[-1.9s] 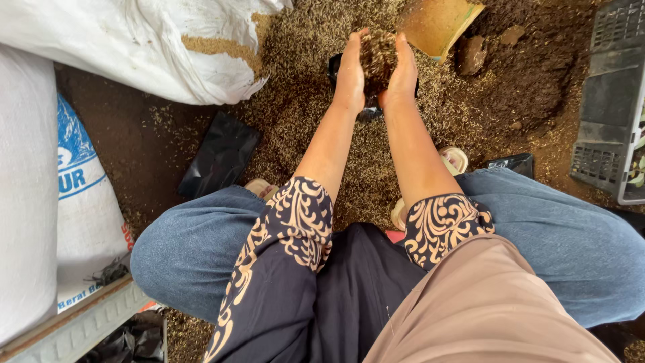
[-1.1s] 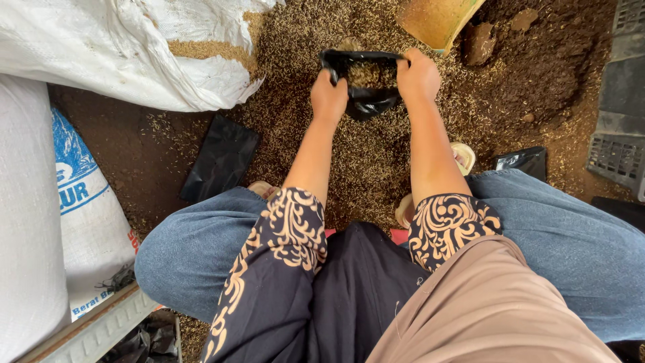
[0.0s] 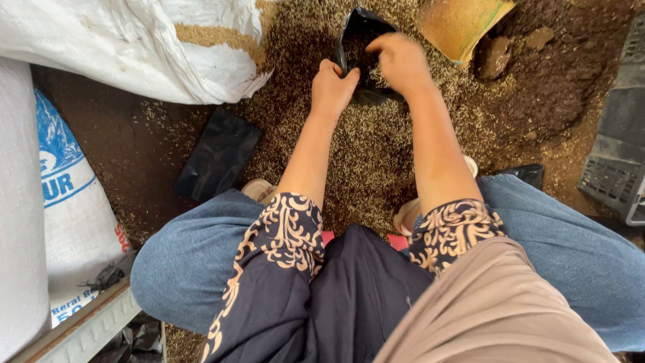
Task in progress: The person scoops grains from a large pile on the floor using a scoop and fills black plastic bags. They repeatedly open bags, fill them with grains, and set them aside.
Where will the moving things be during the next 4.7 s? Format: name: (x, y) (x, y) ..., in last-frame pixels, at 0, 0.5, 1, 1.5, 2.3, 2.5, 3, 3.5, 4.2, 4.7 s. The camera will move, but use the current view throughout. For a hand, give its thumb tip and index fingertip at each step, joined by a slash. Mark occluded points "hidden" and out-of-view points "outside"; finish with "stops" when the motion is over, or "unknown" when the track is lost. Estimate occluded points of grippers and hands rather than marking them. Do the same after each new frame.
black plastic bag with grain mix: (369, 55) (385, 51) (382, 56) (386, 56) (397, 74) (391, 70) (389, 65) (411, 57) (387, 64) (400, 38)
left hand: (355, 75)/(344, 79) (348, 31)/(343, 41) (349, 43)/(340, 48) (342, 43)/(337, 48) (410, 103)/(405, 106) (399, 93)/(394, 96) (398, 80)/(392, 83) (388, 59)/(380, 53) (379, 84)/(372, 96) (373, 21)/outside
right hand: (386, 54)/(376, 47) (422, 64)/(427, 75) (422, 63)/(432, 67) (434, 57)/(432, 72) (396, 98)/(394, 84) (388, 89)/(385, 74) (395, 101)/(388, 92) (404, 76)/(396, 70) (415, 46)/(412, 45) (395, 54)/(386, 51)

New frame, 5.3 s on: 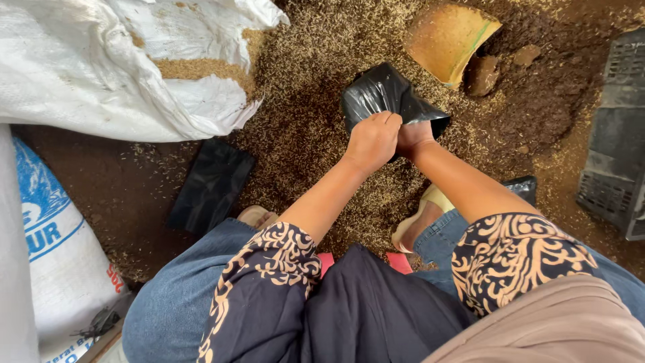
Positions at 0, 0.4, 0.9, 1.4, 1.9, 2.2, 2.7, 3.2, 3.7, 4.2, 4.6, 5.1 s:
black plastic bag with grain mix: (391, 103) (387, 101) (389, 95) (375, 98) (362, 100) (367, 98) (358, 103) (358, 103) (358, 103) (358, 103) (358, 103) (330, 101)
yellow plastic scoop: (450, 41) (450, 41) (450, 41) (450, 41) (450, 41) (450, 41) (442, 69) (432, 138) (406, 173) (376, 175) (380, 184) (420, 155)
left hand: (392, 127)/(394, 124) (386, 122)/(388, 120) (383, 106)/(387, 101) (351, 85)/(330, 100) (332, 83)/(318, 83) (334, 107)/(320, 80) (302, 134)/(278, 124) (315, 146)/(292, 138) (291, 152)/(263, 147) (334, 157)/(316, 148) (322, 154)/(311, 139) (296, 120)/(298, 115)
right hand: (391, 133)/(391, 127) (380, 119)/(379, 98) (377, 130)/(375, 117) (412, 74)/(397, 79) (408, 96)/(420, 100) (388, 64)/(394, 67) (451, 84)/(476, 65) (460, 149)/(463, 128) (420, 186)/(436, 149) (380, 174)/(399, 168) (383, 178)/(377, 176) (425, 149)/(428, 136)

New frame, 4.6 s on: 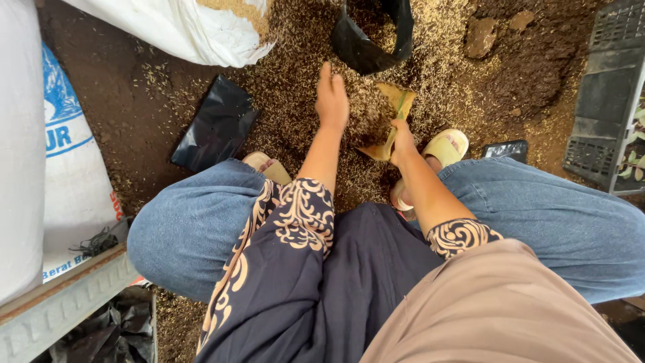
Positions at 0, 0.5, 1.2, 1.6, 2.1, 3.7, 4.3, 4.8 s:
black plastic bag with grain mix: (373, 32) (351, 22) (385, 13) (382, 19) (376, 33) (560, 202) (549, 230) (546, 223)
yellow plastic scoop: (388, 121) (435, 57) outside outside outside outside outside hidden
left hand: (336, 77)/(327, 64) (317, 33)/(318, 31) (358, 31)/(357, 29) (366, 33)/(354, 47) (337, 31)/(340, 50) (527, 158)/(517, 153) (535, 196)/(525, 193) (443, 133)/(439, 131)
right hand: (392, 119)/(385, 122) (439, 60)/(443, 61) outside outside (426, 21)/(422, 23) unknown

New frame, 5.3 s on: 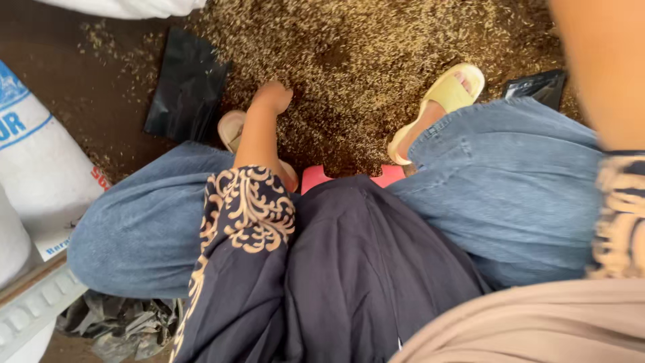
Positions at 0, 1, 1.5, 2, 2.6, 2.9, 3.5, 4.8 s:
left hand: (288, 93)/(280, 103) (275, 24)/(284, 29) (328, 99)/(327, 107) (334, 11)/outside (383, 128)/(398, 112) (329, 48)/(335, 52) (377, 141)/(397, 136) (375, 84)/(390, 69)
right hand: (481, 30)/(503, 25) (390, 5)/(397, 5) (353, 120)/(352, 115) outside (423, 48)/(438, 43) outside (429, 74)/(450, 75) outside

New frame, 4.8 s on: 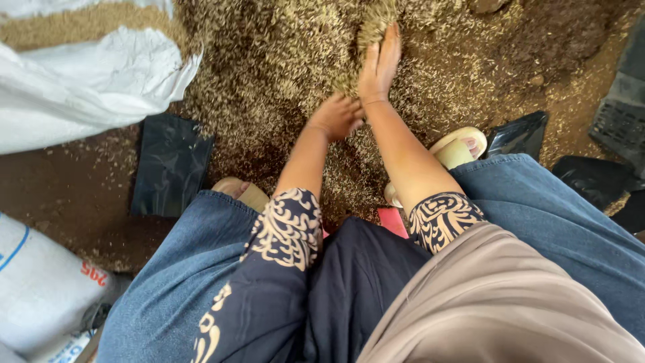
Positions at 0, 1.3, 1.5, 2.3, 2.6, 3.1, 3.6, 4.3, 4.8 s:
stack of flat black plastic bags: (171, 166) (171, 166) (171, 166) (171, 166) (171, 166) (171, 166) (171, 166) (227, 167) (250, 184)
empty black plastic bag: hidden hidden hidden hidden hidden hidden hidden (211, 178) (187, 175)
left hand: (354, 126)/(367, 109) (245, 87)/(235, 82) unknown
right hand: (380, 37)/(392, 18) (320, 51)/(345, 23) (301, 181)/(285, 175) (277, 191)/(260, 184) (274, 195)/(252, 190) (226, 84)/(213, 57) (275, 44)/(268, 37) (244, 148)/(248, 138) (272, 107)/(286, 109)

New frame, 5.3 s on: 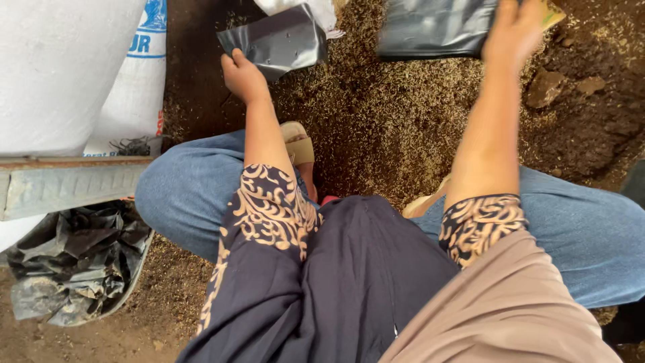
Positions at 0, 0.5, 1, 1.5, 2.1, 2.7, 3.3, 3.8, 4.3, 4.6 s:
stack of flat black plastic bags: (438, 25) (372, 42) (304, 63) stops
empty black plastic bag: (273, 42) (293, 11) (360, 36) (439, 32) (430, 32) (439, 12) (425, 53) (407, 52) (426, 51) (413, 53)
left hand: (244, 45)/(251, 51) outside (312, 39)/(316, 37) (403, 24)/(395, 20) (425, 17)/(423, 10) (384, 14)/(387, 9) (421, 18)/(414, 16) (366, 42)/(370, 32) (397, 46)/(394, 35) (398, 48)/(397, 32)
right hand: outside (419, 3)/(420, 5) (415, 33)/(397, 34) (443, 17)/(448, 20) (429, 25)/(431, 28) (495, 16)/(494, 17) (451, 27)/(456, 21) (435, 52)/(444, 37) (470, 60)/(475, 36) (433, 57)/(435, 27)

